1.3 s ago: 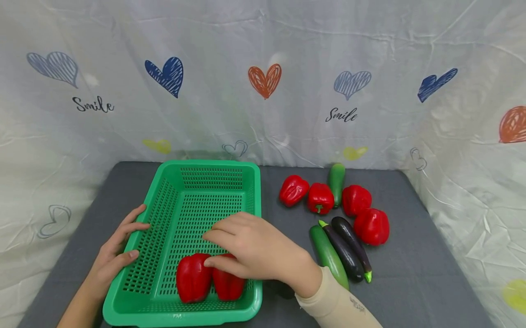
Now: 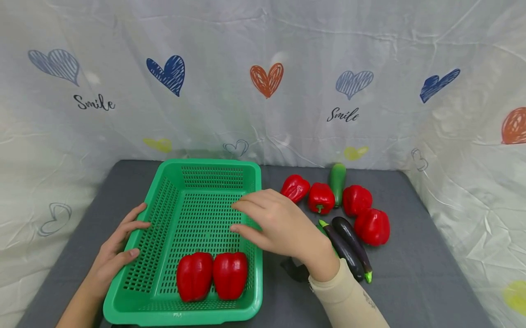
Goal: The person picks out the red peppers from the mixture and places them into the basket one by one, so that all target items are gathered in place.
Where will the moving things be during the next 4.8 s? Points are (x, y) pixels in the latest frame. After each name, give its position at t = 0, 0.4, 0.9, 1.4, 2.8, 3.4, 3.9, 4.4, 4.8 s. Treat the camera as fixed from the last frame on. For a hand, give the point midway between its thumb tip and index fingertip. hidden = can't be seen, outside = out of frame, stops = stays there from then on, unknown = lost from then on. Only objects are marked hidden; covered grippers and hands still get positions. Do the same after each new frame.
right hand: (230, 222) (244, 205) (262, 188) (273, 180) (282, 183) (286, 190) stops

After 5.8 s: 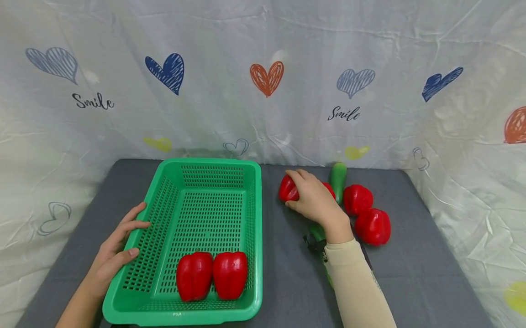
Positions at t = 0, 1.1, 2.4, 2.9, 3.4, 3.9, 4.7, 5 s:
red bell pepper: (291, 189) (287, 186) (283, 182) (280, 182) (273, 185) (269, 188) (257, 197) (254, 198)
right hand: (285, 189) (282, 186) (278, 184) (274, 186) (269, 190) (264, 193) (253, 202) (249, 203)

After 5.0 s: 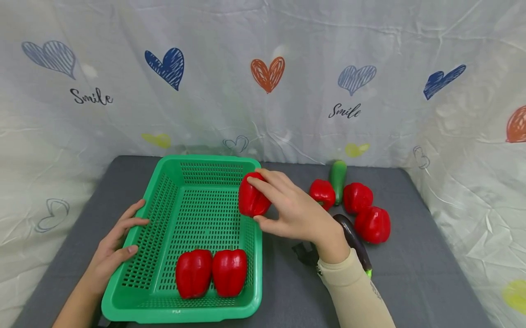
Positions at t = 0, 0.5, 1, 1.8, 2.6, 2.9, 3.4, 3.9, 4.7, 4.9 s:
red bell pepper: (255, 195) (245, 197) (238, 203) (233, 212) (233, 220) (233, 221) (233, 224) (233, 226) stops
right hand: (250, 200) (241, 203) (233, 207) (228, 215) (227, 221) (228, 221) (226, 224) (226, 227) stops

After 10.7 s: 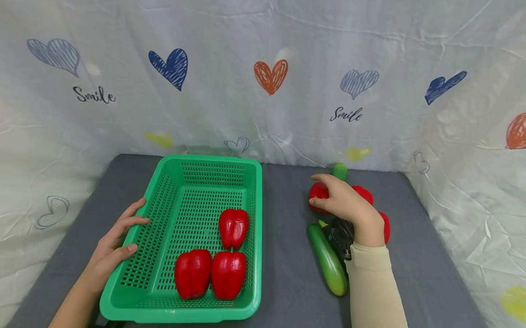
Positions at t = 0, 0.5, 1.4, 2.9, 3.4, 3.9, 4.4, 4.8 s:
red bell pepper: (321, 198) (321, 197) (321, 197) (318, 197) (317, 195) (316, 192) (313, 190) (311, 189)

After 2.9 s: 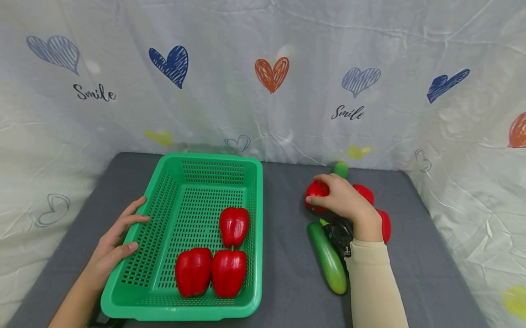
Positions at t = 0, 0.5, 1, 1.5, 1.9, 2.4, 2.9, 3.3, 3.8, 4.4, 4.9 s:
red bell pepper: (319, 196) (318, 194) (316, 191) (314, 189) (312, 188) (306, 188) (300, 189) (291, 190) (275, 192) (262, 195) (249, 203)
right hand: (310, 189) (311, 187) (309, 183) (307, 182) (304, 182) (297, 183) (290, 185) (281, 187) (265, 190) (252, 193) (238, 202)

